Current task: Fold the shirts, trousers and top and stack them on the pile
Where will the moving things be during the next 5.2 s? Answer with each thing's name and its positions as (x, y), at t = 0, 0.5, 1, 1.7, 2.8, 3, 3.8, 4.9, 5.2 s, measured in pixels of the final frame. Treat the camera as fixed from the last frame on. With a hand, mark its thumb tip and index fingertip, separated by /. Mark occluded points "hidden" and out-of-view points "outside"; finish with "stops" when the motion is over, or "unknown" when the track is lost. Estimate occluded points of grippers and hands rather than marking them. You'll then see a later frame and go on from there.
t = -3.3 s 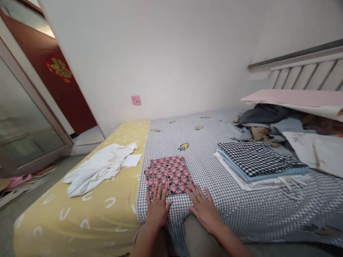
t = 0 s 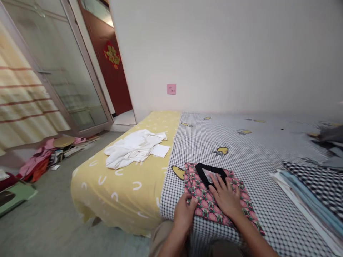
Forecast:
right hand: (210, 186)/(211, 174) (209, 186)/(210, 175) (209, 185)/(210, 174) (207, 184)/(208, 173) (214, 187)/(214, 175) (216, 187)/(212, 174) (233, 175)/(235, 175) (221, 196)/(220, 184) (220, 195)/(219, 183)

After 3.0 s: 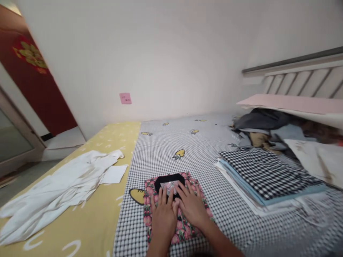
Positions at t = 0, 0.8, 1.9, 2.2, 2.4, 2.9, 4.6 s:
left hand: (176, 201)/(174, 188) (172, 201)/(169, 187) (159, 211)/(157, 196) (155, 217)/(151, 201) (154, 216)/(151, 202) (194, 251)/(190, 225) outside/(164, 229)
right hand: (179, 199)/(174, 186) (192, 180)/(193, 179) (184, 209)/(182, 194) (183, 208)/(182, 194) (183, 208)/(182, 193) (184, 208)/(182, 193) (200, 192)/(196, 182)

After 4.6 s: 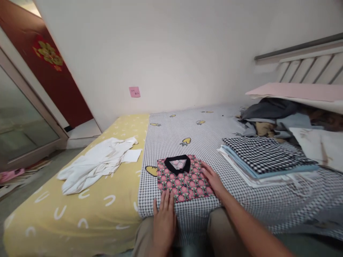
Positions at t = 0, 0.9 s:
left hand: (168, 212)/(173, 193) (167, 194)/(170, 193)
right hand: (202, 169)/(199, 162) (197, 207)/(192, 199)

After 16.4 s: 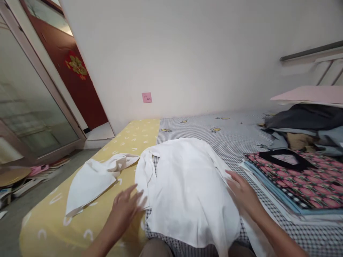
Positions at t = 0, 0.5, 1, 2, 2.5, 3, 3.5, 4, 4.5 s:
left hand: (134, 204)/(141, 194) (137, 200)/(136, 205) (135, 221)/(138, 204) unknown

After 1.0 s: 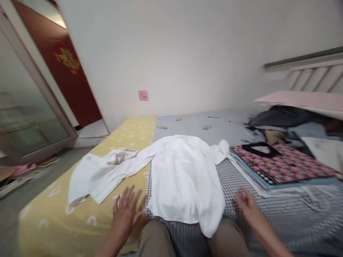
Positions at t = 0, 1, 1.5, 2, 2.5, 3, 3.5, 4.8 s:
white long-sleeved shirt: (185, 180) hidden hidden (185, 186) (185, 186) (185, 186) (185, 186) (197, 192)

